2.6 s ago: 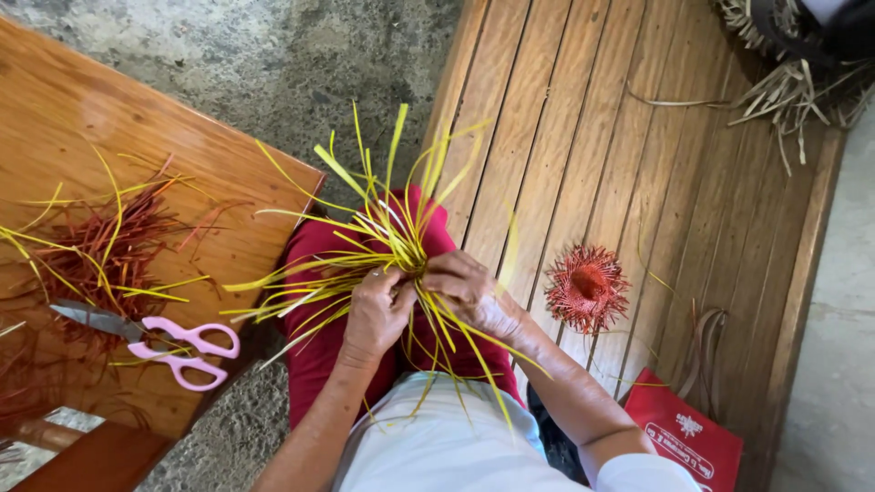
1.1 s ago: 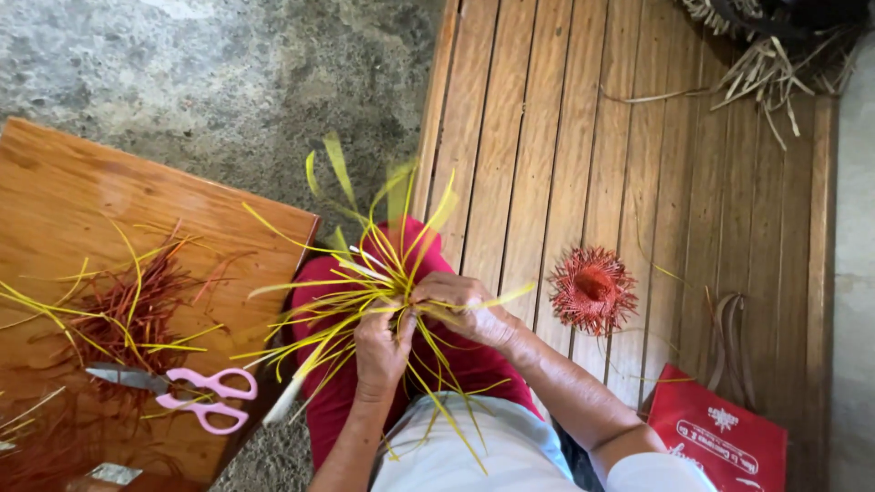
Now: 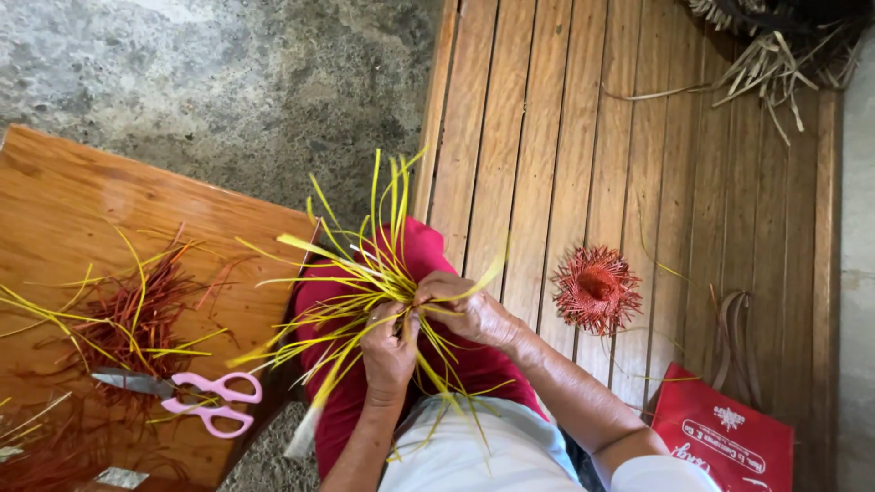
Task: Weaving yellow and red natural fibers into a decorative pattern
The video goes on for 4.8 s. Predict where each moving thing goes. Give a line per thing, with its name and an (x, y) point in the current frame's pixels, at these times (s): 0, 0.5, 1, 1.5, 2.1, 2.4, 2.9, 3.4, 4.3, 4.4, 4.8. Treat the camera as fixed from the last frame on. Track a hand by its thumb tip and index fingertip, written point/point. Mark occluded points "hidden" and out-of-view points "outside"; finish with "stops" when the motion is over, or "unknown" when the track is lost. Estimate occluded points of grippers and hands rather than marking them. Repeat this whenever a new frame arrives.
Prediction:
left hand: (414, 312)/(405, 305) (410, 309)/(410, 304) (411, 313)/(408, 305) (415, 313)/(408, 304) (408, 309)/(403, 297) (408, 298)/(404, 292) (411, 304)/(404, 297) (412, 294)/(403, 295) (413, 311)/(411, 307) stops
right hand: (419, 308)/(412, 303) (434, 332)/(418, 326) (438, 318)/(418, 308) (422, 301)/(416, 287) (417, 309)/(411, 306) (431, 348)/(432, 341) (417, 294)/(405, 292) (421, 299)/(409, 295) (427, 312)/(407, 299) (428, 313)/(405, 298) (415, 312)/(421, 307)

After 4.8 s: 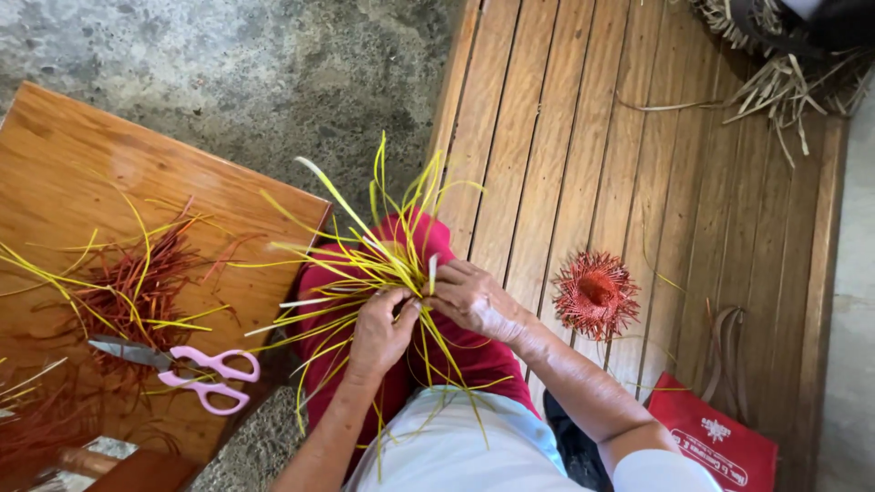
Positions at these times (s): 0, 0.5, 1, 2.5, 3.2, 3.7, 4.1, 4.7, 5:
left hand: (418, 302)/(415, 295) (414, 306)/(417, 296) (415, 308)/(413, 305) (414, 301)/(411, 297) (411, 307)/(404, 298) (411, 308)/(406, 301) (414, 306)/(405, 297) (417, 308)/(406, 300) (417, 305)/(394, 278)
right hand: (421, 302)/(427, 298) (439, 316)/(422, 309) (439, 329)/(428, 316) (440, 332)/(420, 316) (416, 299)/(409, 291) (416, 302)/(417, 294) (427, 314)/(428, 309) (434, 310)/(422, 303) (425, 302)/(410, 294)

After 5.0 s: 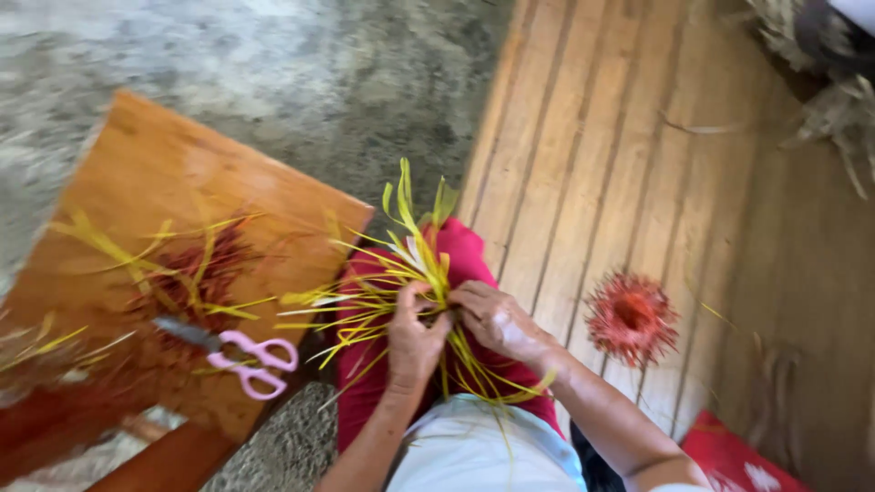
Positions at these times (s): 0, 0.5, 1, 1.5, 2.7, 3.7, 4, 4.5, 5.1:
yellow fiber weaving with long loose strands: (435, 291) (434, 299) (442, 297) (442, 297) (450, 290) (445, 292) (448, 291) (454, 280) (448, 291)
left hand: (450, 312)/(430, 284) (450, 315)/(411, 269) (451, 312)/(414, 286) (444, 311)/(391, 283) (458, 303)/(447, 299) (455, 299)/(410, 269) (464, 305)/(439, 291) (462, 294)/(448, 287) (452, 298)/(445, 291)
right hand: (459, 310)/(444, 301) (454, 309)/(447, 305) (456, 311)/(449, 304) (460, 308)/(461, 301) (484, 272)/(478, 274) (469, 276)/(489, 251) (512, 272)/(513, 251) (495, 298)/(485, 276) (449, 404)/(426, 399)

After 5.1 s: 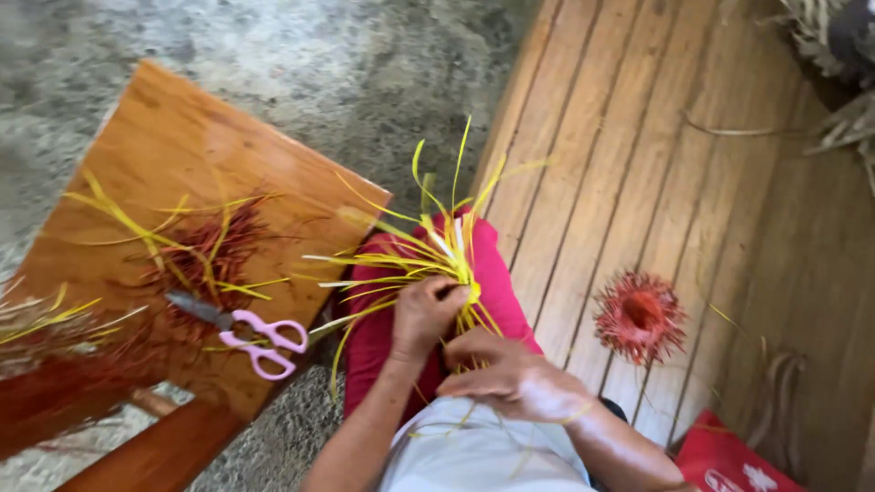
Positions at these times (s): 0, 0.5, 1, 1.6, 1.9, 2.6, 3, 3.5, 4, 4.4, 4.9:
left hand: (467, 291)/(460, 284) (466, 298)/(458, 286) (469, 304)/(454, 294) (457, 304)/(454, 295) (454, 303)/(452, 294) (462, 298)/(455, 290) (460, 298)/(455, 289) (456, 295)/(459, 287) (461, 295)/(455, 289) (455, 297)/(457, 291) (473, 299)/(463, 292)
right hand: (466, 396)/(443, 389) (480, 327)/(462, 314) (473, 306)/(472, 275) (470, 305)/(472, 281) (471, 303)/(471, 278) (474, 303)/(473, 276) (471, 300)/(462, 290) (475, 302)/(464, 295) (461, 298)/(459, 290) (476, 314)/(469, 308) (478, 320)/(469, 309)

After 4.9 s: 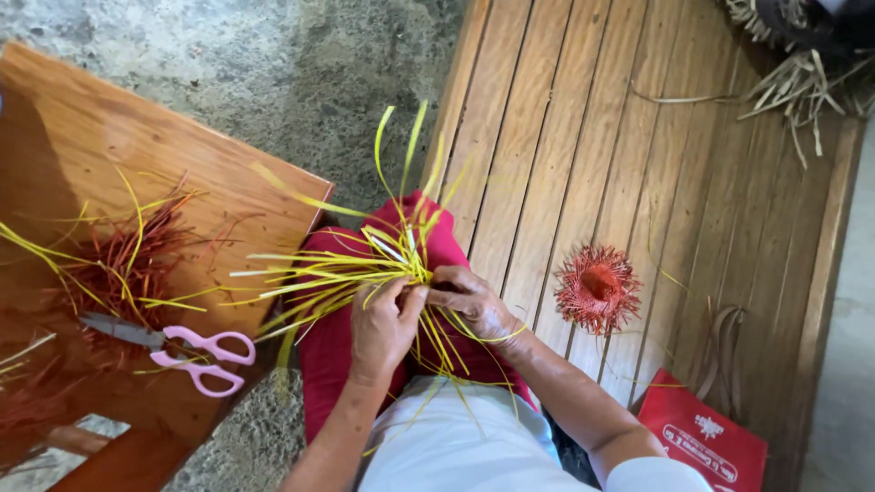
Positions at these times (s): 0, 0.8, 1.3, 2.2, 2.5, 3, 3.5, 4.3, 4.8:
yellow fiber weaving with long loose strands: (417, 273) (407, 269) (412, 274) (409, 274) (413, 278) (408, 276) (413, 293) (411, 291) (406, 291)
left hand: (427, 287)/(416, 280) (411, 288)/(401, 278) (410, 286)/(407, 282) (412, 290)/(403, 280) (410, 287)/(401, 280) (403, 297)/(400, 286) (413, 310)/(412, 310) (414, 296)/(412, 290) (408, 304)/(398, 294)
right hand: (434, 308)/(424, 298) (424, 284)/(412, 271) (422, 280)/(413, 275) (429, 289)/(416, 275) (425, 265)/(416, 256) (423, 283)/(417, 276) (428, 304)/(420, 296) (429, 340)/(416, 333) (427, 297)/(416, 294)

